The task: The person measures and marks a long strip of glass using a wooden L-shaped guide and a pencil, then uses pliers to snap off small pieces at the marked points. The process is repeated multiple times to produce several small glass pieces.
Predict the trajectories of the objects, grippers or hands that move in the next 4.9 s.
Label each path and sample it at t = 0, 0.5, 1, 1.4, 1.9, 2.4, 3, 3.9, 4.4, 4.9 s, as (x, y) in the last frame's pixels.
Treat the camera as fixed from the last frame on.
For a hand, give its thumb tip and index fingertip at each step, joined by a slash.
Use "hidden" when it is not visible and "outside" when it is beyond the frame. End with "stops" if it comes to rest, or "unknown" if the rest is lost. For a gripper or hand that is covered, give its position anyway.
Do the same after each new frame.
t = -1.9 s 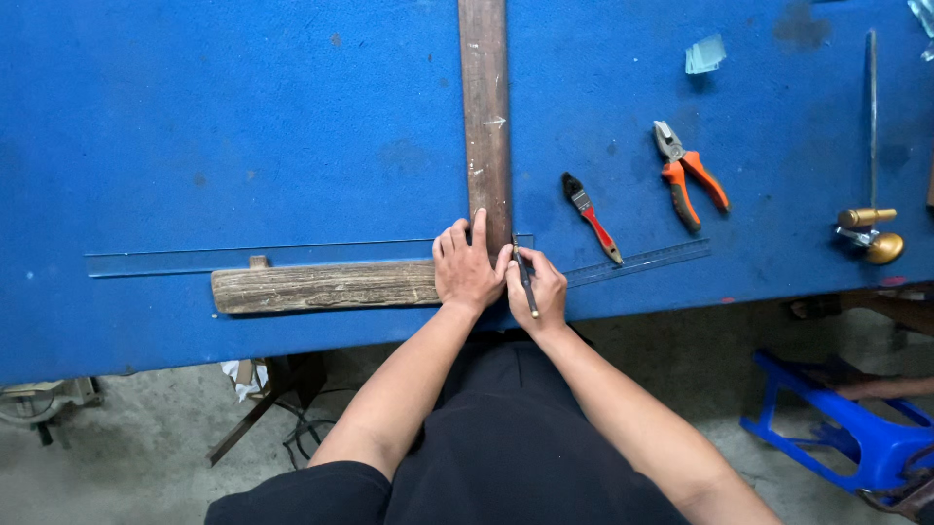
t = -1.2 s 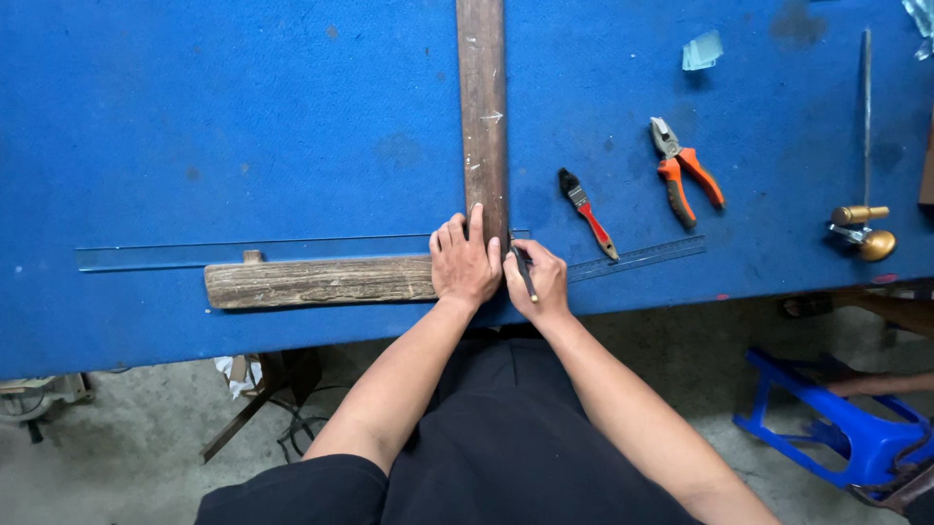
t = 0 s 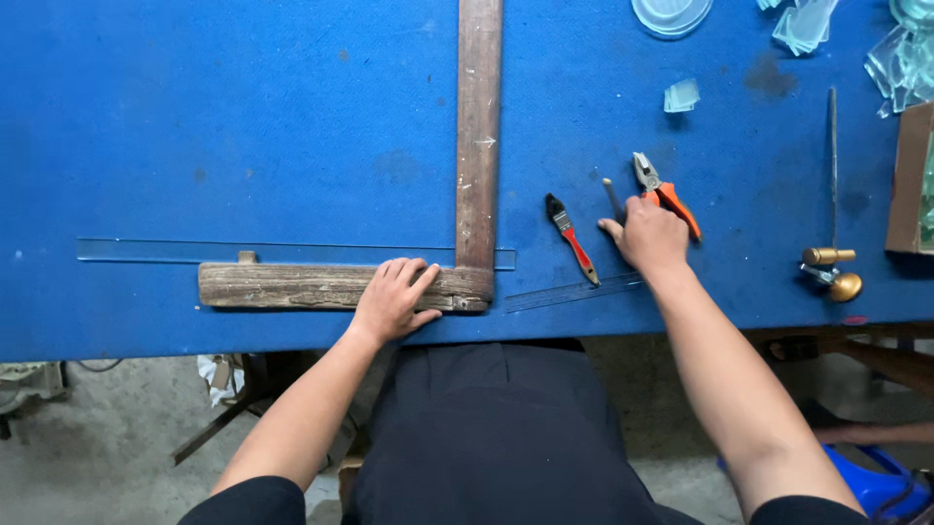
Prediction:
wooden L-shaped guide: (476, 213) (478, 213) (502, 154) (492, 128) (480, 140) stops
pencil-like glass cutter: (614, 207) (595, 230) stops
orange-handled pliers: (661, 197) (661, 197) (661, 197) (661, 197) (653, 183) (674, 217) (640, 199) stops
small folded white paper: hidden hidden hidden hidden (639, 159) (650, 149) (513, 262) (505, 257) (505, 260) (505, 272)
left hand: (437, 313)/(437, 268) (433, 313)/(439, 268) (451, 268)/(462, 216) (442, 231)/(448, 182) (464, 272)/(463, 242) (464, 274)/(460, 245) (454, 268)/(448, 236) (458, 271)/(451, 241) (459, 274)/(453, 247) (457, 277)/(452, 251)
right hand: (606, 223)/(634, 216) (548, 282)/(547, 269) (511, 255)/(525, 224) (516, 256)/(504, 239) (639, 172)/(652, 157) (653, 158)/(658, 156) (520, 262)/(516, 264) (509, 255)/(515, 253) (509, 258)/(511, 256) (505, 270)/(509, 267)

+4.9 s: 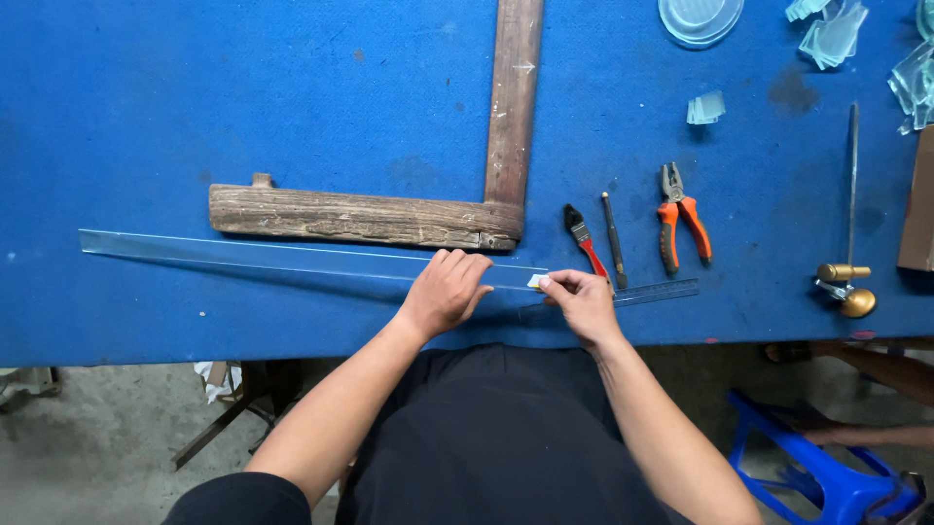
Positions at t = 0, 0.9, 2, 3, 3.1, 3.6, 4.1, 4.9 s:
long glass strip: (314, 261) (316, 262) (315, 267) (311, 266) (311, 267) (312, 270) (293, 271) (289, 264)
orange-handled pliers: (680, 213) (680, 213) (617, 282) (579, 293) (579, 294) (581, 298) (610, 289) (586, 301)
small folded white paper: (537, 281) (537, 275) (536, 285) (531, 285) (530, 288) (534, 291) (565, 275) (535, 296)
small square glass piece: hidden hidden hidden hidden hidden hidden (563, 272) (535, 294)
left hand: (495, 287)/(491, 261) (537, 283)/(531, 268) (533, 289)/(528, 285) (527, 290)/(527, 282) (525, 278)/(529, 274) (500, 254)/(483, 257) (490, 259)/(473, 264) (532, 308)/(535, 280)
right hand: (538, 280)/(541, 276) (535, 272)/(537, 270) (632, 308)/(623, 283) (593, 316)/(584, 291) (595, 314)/(586, 293) (596, 317)/(587, 294) (617, 303)/(603, 278) (599, 319)/(580, 289)

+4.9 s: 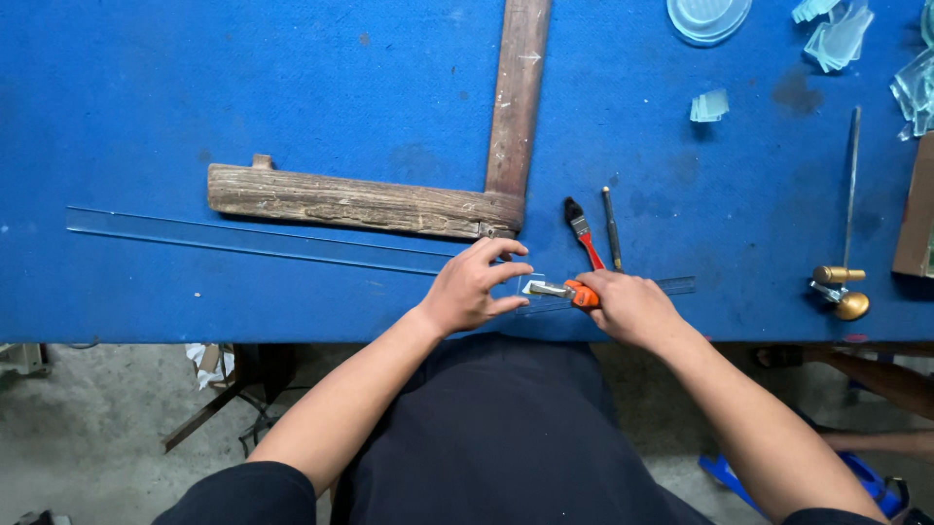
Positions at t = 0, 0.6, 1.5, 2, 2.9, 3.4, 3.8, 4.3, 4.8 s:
orange-handled pliers: (581, 295) (577, 295) (569, 279) (567, 283) (563, 280) (543, 272) stops
small folded white paper: (531, 287) (548, 213) stops
small square glass piece: (531, 286) (523, 268) (525, 265) (527, 266) (532, 277) (532, 273) (542, 269) (730, 122) (718, 109)
left hand: (527, 299)/(531, 271) (527, 285)/(521, 257) (531, 282)/(522, 259) (532, 283)/(525, 260) (536, 295)/(533, 267) (535, 287)/(528, 257) (535, 292)/(524, 243) (497, 278)/(487, 241) (448, 256)/(442, 233)
right hand: (594, 313)/(576, 283) (562, 314)/(555, 281) (555, 286)/(569, 248) (555, 290)/(558, 251) (555, 296)/(559, 258) (560, 265)/(561, 247) (549, 271)/(556, 247) (730, 119)/(744, 112) (736, 117)/(741, 108)

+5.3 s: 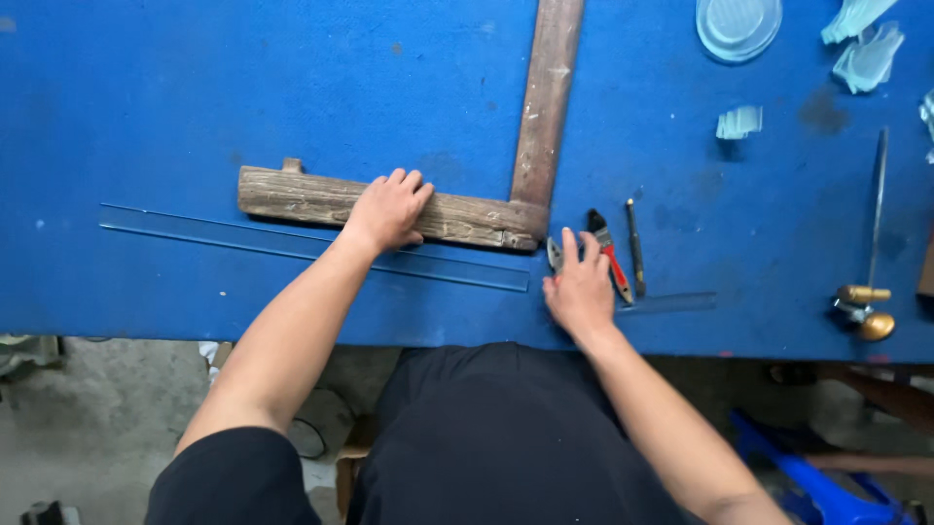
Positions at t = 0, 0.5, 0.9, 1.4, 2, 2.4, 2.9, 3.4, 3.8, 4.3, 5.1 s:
wooden L-shaped guide: (537, 147) (521, 221) (505, 236) (501, 256) (532, 229) (528, 227) (546, 194) (538, 194) stops
long glass strip: (314, 249) (314, 249) (314, 249) (317, 247) (335, 245) (336, 243) (356, 232) stops
pencil-like glass cutter: (636, 248) (637, 227) (643, 241) stops
orange-handled pliers: (560, 268) (613, 272) (619, 281) (619, 281) (619, 281) (619, 281) (619, 281) (619, 281) (616, 273) (666, 276) (684, 258)
red-handled brush: (610, 254) (628, 229) (629, 245) stops
left hand: (415, 243)/(428, 191) (393, 319)/(406, 268) (380, 325)/(397, 280) (378, 342)/(398, 300) (415, 315)/(429, 272) (410, 312)/(419, 248) (437, 291)/(431, 226) (435, 269)/(422, 233) (435, 270)/(426, 231) (513, 277)/(498, 227) (515, 275)/(499, 228)
right hand: (552, 283)/(568, 229) (604, 282)/(618, 234) (542, 314)/(539, 297) (520, 319)/(517, 291) (541, 295)/(545, 266) (509, 327)/(514, 302) (539, 296)/(554, 266) (519, 295)/(541, 271) (586, 284)/(605, 263) (655, 274)/(677, 256) (679, 257)/(698, 230)

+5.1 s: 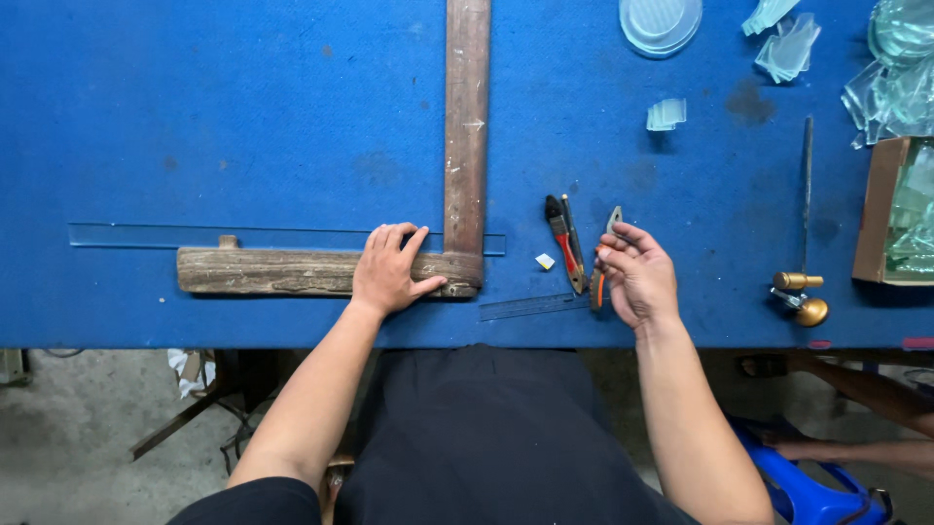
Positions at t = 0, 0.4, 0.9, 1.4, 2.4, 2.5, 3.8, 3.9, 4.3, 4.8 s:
orange-handled pliers: (606, 255) (613, 242) (656, 239) stops
red-handled brush: (563, 242) (563, 242) (555, 237) (525, 278) (594, 241) stops
clear plastic ruler: (563, 303) (563, 303) (563, 303) (563, 303) (573, 304) (585, 297) (579, 275) stops
right hand: (598, 254)/(616, 226) (585, 255)/(591, 244) (556, 254)/(565, 247) (524, 288)/(523, 286) (545, 308)/(549, 290) (553, 298)/(557, 281) (534, 276)/(530, 262) stops

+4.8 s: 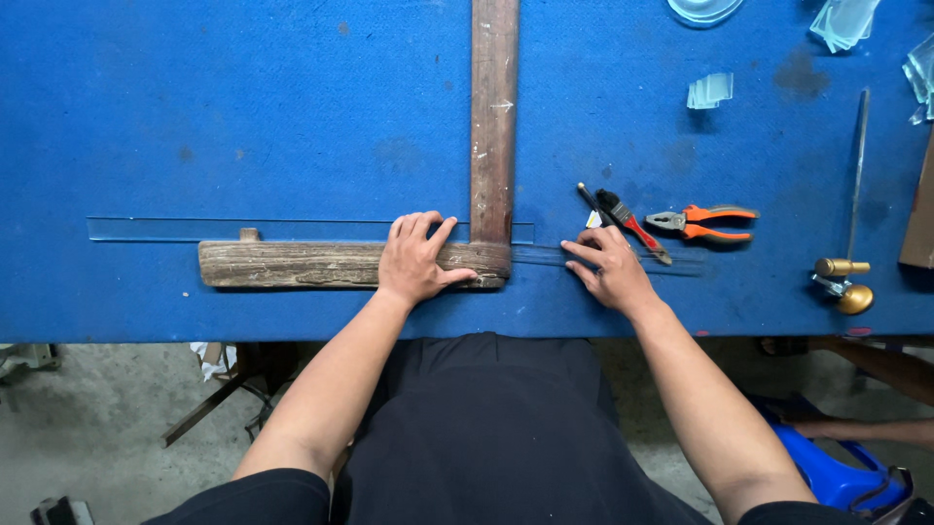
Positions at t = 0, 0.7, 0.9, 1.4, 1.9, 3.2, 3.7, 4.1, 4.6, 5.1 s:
pencil-like glass cutter: (600, 211) (600, 211) (600, 211) (600, 211) (600, 211) (603, 220) (608, 281) (560, 261) (518, 268) (519, 269)
right hand: (566, 262)/(562, 245) (566, 263)/(561, 247) (566, 263)/(561, 246) (566, 262)/(562, 246) (565, 261)/(560, 245) (615, 245)/(619, 237) (575, 260)/(588, 258) (538, 242)/(542, 235) (508, 246)/(513, 237) (510, 246)/(511, 241)

